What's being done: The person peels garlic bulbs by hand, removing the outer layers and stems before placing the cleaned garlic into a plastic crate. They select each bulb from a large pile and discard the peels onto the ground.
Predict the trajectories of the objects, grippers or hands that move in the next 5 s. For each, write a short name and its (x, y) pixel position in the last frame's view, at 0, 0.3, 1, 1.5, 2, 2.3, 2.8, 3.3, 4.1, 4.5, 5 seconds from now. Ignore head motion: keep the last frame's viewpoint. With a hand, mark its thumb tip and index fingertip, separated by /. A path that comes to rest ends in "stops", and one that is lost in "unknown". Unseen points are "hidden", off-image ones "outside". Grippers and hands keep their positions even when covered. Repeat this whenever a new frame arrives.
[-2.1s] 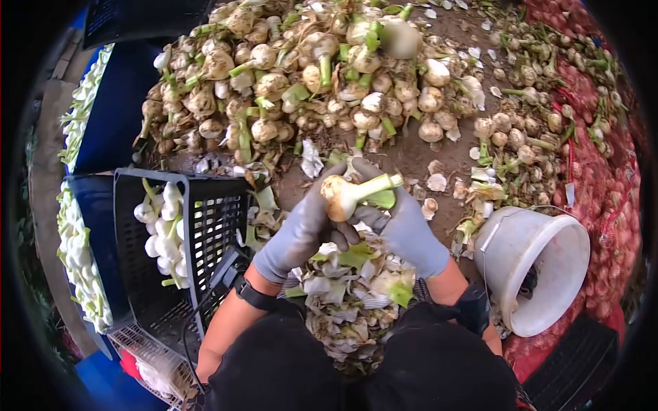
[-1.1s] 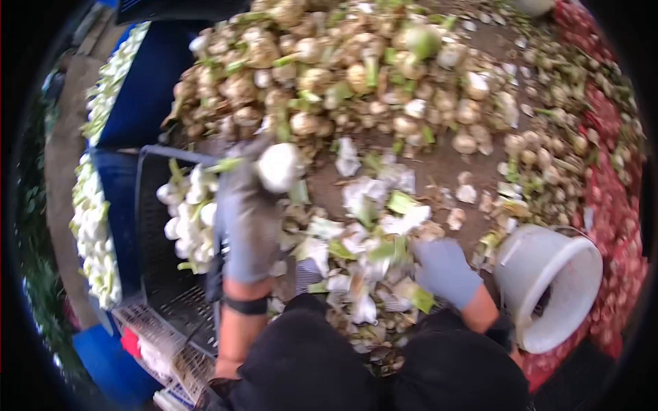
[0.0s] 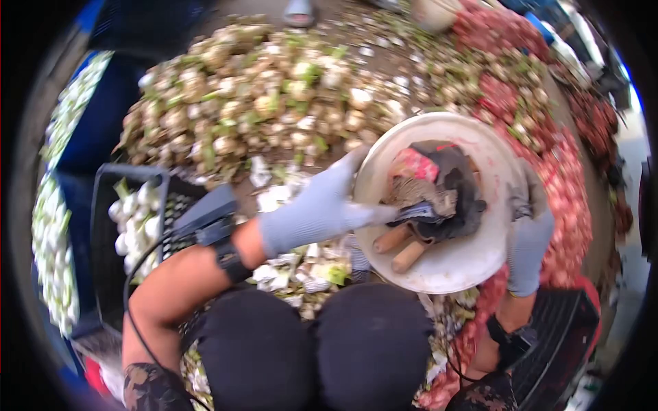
white plastic bucket: (440, 202) (154, 130) outside (162, 383) (140, 353) stops
garlic bulb with green stem: (355, 146) (355, 146) (355, 146) (355, 146) (319, 182) (323, 197) (294, 182) (305, 189) (280, 191) (231, 147) hidden
left hand: (380, 202)/(369, 150) (91, 166)/(96, 126) outside (114, 386)/(102, 374) (311, 174)/(302, 160) (321, 185)/(323, 160) (286, 159)/(294, 150) (280, 162)/(279, 157) (267, 163)/(277, 161) (194, 130)/(209, 119) (259, 129)/(269, 130)
right hand: (520, 189)/(524, 166) (456, 59)/(424, 12) (231, 128)/(216, 116) (369, 150)/(368, 140) (321, 177)/(320, 153) (339, 168)/(330, 171) (312, 173)/(316, 174) (307, 183)/(298, 183) (299, 175)/(296, 168) (322, 209)/(320, 199) (371, 150)/(372, 140)

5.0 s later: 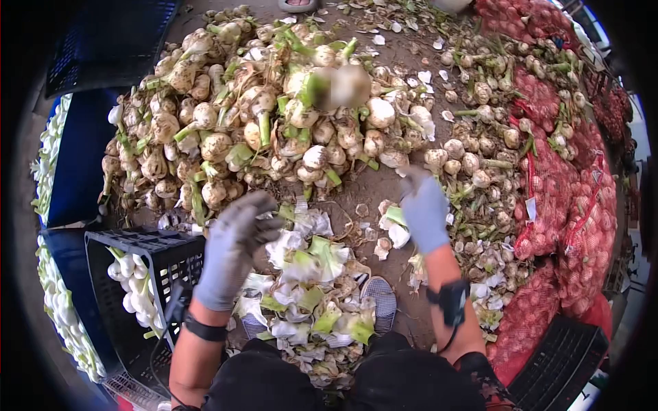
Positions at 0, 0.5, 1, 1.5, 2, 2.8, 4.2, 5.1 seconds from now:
garlic bulb with green stem: (393, 158) (386, 167) (311, 235) (297, 248) (290, 255) (109, 268) hidden hidden
left hand: (246, 204)/(261, 191) (311, 221)/(316, 217) (323, 253)/(316, 218) (283, 253)/(292, 218) (297, 258)/(289, 231) (101, 279)/(93, 257) (320, 338)/(332, 328) (333, 276)/(324, 224)
right hand: (400, 187)/(400, 172) (382, 174)/(396, 169) (344, 243)/(334, 221) (320, 247)/(318, 239) (308, 265)/(306, 255) (286, 290)/(269, 284) (426, 337)/(426, 331) (360, 256)/(341, 226)

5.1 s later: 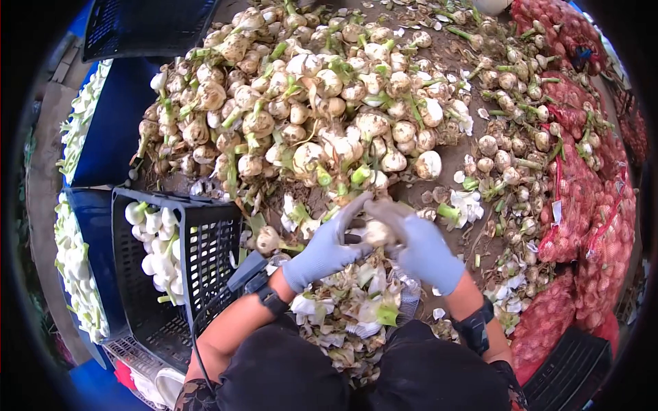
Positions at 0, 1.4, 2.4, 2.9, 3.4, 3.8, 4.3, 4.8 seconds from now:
garlic bulb with green stem: (377, 232) (320, 230) (267, 274) (143, 264) stops
garlic bulb with green stem: (267, 239) (267, 239) (267, 239) (261, 241) (311, 248) (313, 241) (310, 245) (310, 255)
left hand: (370, 246)/(366, 195) (299, 255)/(303, 223) (220, 274)/(242, 266) (251, 269)/(246, 239) (309, 281)/(295, 236) (313, 276)/(302, 228) (291, 260)/(299, 228) (298, 257)/(301, 251)
right hand: (397, 231)/(383, 197) (324, 245)/(321, 254) (326, 286)/(334, 279) (327, 298)/(320, 283) (308, 254)/(315, 261) (321, 240)/(323, 260) (324, 250)/(321, 245) (329, 259)/(333, 246)

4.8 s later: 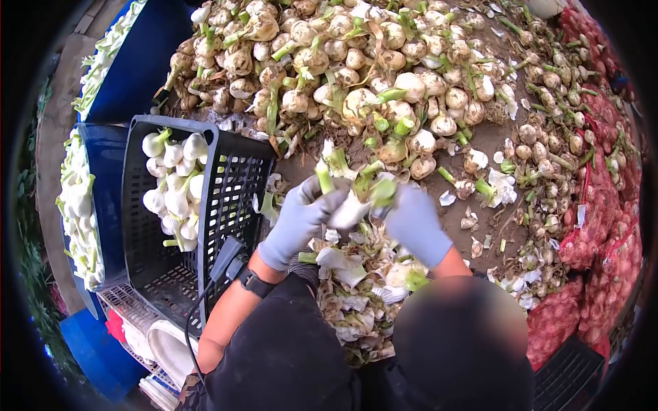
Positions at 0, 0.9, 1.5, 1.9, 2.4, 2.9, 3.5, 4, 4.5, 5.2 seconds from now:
garlic bulb with green stem: (344, 207) (138, 180) hidden hidden hidden hidden hidden hidden hidden hidden
garlic bulb with green stem: (423, 167) (423, 167) (398, 188) (381, 192) (375, 175) (367, 196) (363, 182) (362, 181) (362, 188) hidden
garlic bulb with green stem: (393, 152) (393, 152) (393, 152) (393, 152) (393, 152) (393, 152) (393, 152) (393, 152) (393, 152) (405, 118)
left hand: (345, 198)/(347, 193) (140, 176)/(110, 159) (401, 214)/(409, 170) (385, 215)/(393, 170) (381, 185)/(380, 157) (376, 189)/(377, 180) (352, 175)/(354, 158) (345, 173)/(349, 156) (345, 178)/(348, 156) (195, 124)/(211, 84)
right hand: (372, 209)/(377, 196) (451, 192)/(449, 178) (418, 177)/(404, 189) (399, 185)/(389, 200) (392, 184)/(383, 178) (395, 200)/(398, 187) (394, 179)/(386, 170) (390, 183)/(380, 160) (402, 190)/(397, 184) (414, 135)/(409, 117)

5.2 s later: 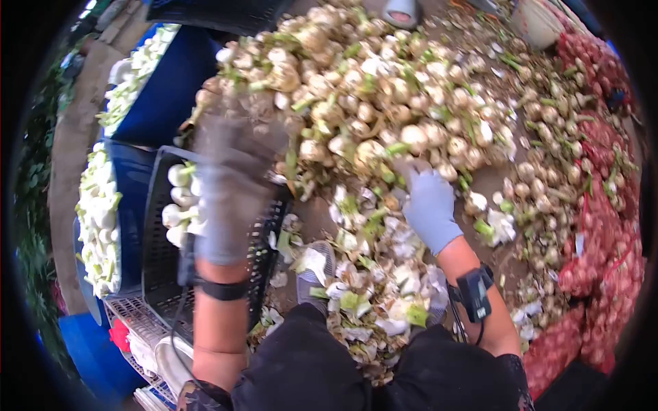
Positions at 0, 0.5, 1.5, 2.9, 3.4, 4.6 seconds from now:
garlic bulb with green stem: (408, 169) (382, 235) (365, 236) (171, 228) hidden hidden
garlic bulb with green stem: hidden hidden (388, 214) (388, 214) (388, 214) (384, 231)
left hand: (235, 176)/(249, 144) (391, 257)/(390, 204) (368, 240)/(364, 218) (155, 233)/(140, 218) (241, 299)/(250, 286) (384, 237)/(390, 216)
right hand: (415, 185)/(412, 168) (408, 222)/(403, 219) (379, 253)/(375, 245) (379, 249)/(372, 231) (372, 249)/(364, 238) (401, 236)/(395, 234)

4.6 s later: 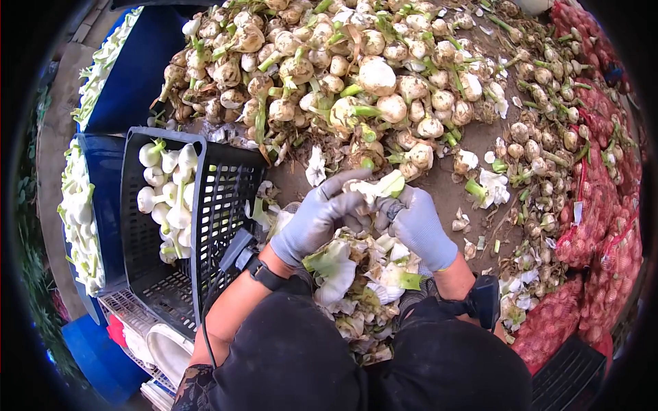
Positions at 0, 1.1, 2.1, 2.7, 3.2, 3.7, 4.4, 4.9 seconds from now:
garlic bulb with green stem: (362, 192) (285, 155) hidden hidden hidden hidden hidden hidden
garlic bulb with green stem: (408, 171) (408, 171) (353, 187) (353, 193) (343, 178) (339, 209) (301, 172) (281, 181)
left hand: (360, 198)/(367, 174) (249, 141)/(272, 124) (361, 224)/(354, 157) (359, 216)/(353, 162) (333, 188)/(326, 158) (324, 170)/(347, 177) (263, 157)/(300, 152) (244, 175)/(266, 161)
right hand: (381, 197)/(375, 195) (370, 280)/(349, 268) (372, 186)/(366, 192) (374, 188)/(370, 202) (368, 197)/(362, 190) (404, 193)/(408, 178) (359, 281)/(336, 276) (378, 179)/(375, 174)

